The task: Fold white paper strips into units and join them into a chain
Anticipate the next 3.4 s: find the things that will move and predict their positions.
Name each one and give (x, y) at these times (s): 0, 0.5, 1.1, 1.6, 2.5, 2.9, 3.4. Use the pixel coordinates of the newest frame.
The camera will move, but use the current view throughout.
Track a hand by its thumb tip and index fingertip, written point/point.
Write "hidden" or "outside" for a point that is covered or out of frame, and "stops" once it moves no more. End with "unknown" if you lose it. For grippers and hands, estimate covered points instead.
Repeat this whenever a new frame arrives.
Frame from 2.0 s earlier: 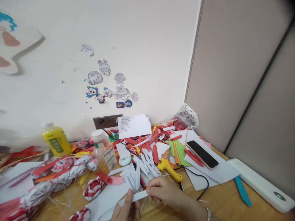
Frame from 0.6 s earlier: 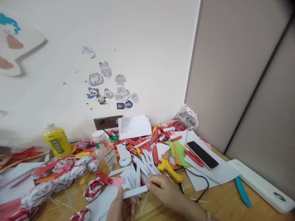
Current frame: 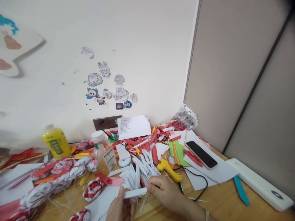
wide white paper strip: hidden hidden hidden hidden (100, 202) (140, 208) (144, 210)
right hand: (146, 185)/(153, 197) (150, 184)/(157, 194) (157, 166)/(156, 181) (149, 184)/(154, 192) (148, 186)/(153, 192) (144, 198)/(153, 208) (140, 197)/(152, 205)

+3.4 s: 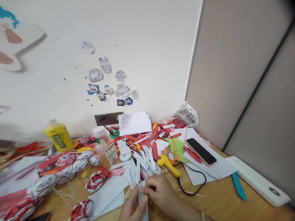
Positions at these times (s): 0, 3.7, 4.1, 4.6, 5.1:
wide white paper strip: (143, 201) (146, 207) (144, 211) (145, 211) (147, 207)
right hand: (140, 190)/(151, 197) (143, 186)/(149, 189) (142, 190)/(148, 194) (143, 188)/(150, 193) (147, 180)/(153, 184)

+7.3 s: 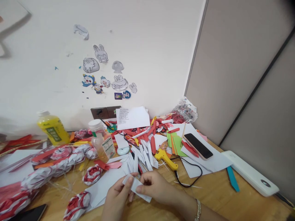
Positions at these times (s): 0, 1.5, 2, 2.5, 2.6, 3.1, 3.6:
wide white paper strip: (137, 187) (143, 188) (146, 193) (145, 192) (146, 192) (144, 192) (141, 186)
left hand: (135, 176)/(137, 175) (137, 177)/(138, 196) (137, 178)/(138, 202) (137, 178)/(137, 199) (138, 179)/(139, 199) (138, 179)/(138, 188) (135, 177)/(134, 193)
right hand: (135, 191)/(144, 191) (137, 184)/(142, 188) (137, 191)/(139, 202) (137, 186)/(135, 204) (137, 185)/(136, 203) (137, 193)/(137, 200) (136, 188)/(139, 198)

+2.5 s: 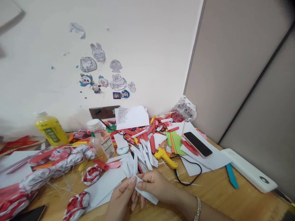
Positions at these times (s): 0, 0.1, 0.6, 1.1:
wide white paper strip: (145, 191) (146, 190) (144, 190) (141, 185)
left hand: (137, 177)/(137, 198) (138, 177)/(138, 197) (137, 178)/(137, 187) (135, 176)/(134, 192)
right hand: (137, 185)/(135, 202) (137, 184)/(136, 202) (137, 191)/(137, 198) (136, 187)/(139, 197)

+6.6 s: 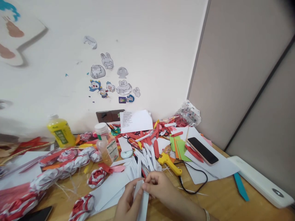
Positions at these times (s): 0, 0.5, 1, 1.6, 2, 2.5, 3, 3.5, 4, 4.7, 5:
wide white paper strip: (142, 200) (143, 200) (144, 201) (140, 199) (145, 202) (151, 205) (154, 204) (154, 205) (155, 202) (157, 205) (157, 205)
right hand: (141, 185)/(145, 188) (142, 182)/(144, 187) (143, 181)/(147, 187) (145, 184)/(150, 193) (146, 184)/(151, 192) (150, 188)/(154, 192) (146, 190)/(151, 190) (148, 187)/(151, 187) (149, 183)/(151, 186) stops

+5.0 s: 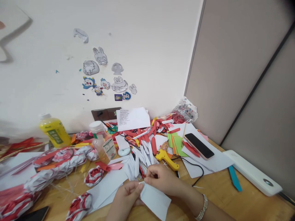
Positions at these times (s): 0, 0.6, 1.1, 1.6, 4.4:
wide white paper strip: (155, 200) (154, 201) (153, 198) (136, 178) (135, 187)
left hand: (146, 184)/(146, 190) (147, 188)/(143, 193) (146, 185)/(143, 195) (131, 173)/(129, 181) (139, 180)/(139, 178)
right hand: (147, 180)/(149, 183) (146, 183)/(148, 185) (145, 184)/(147, 186) (146, 174)/(148, 178) (143, 169)/(141, 180)

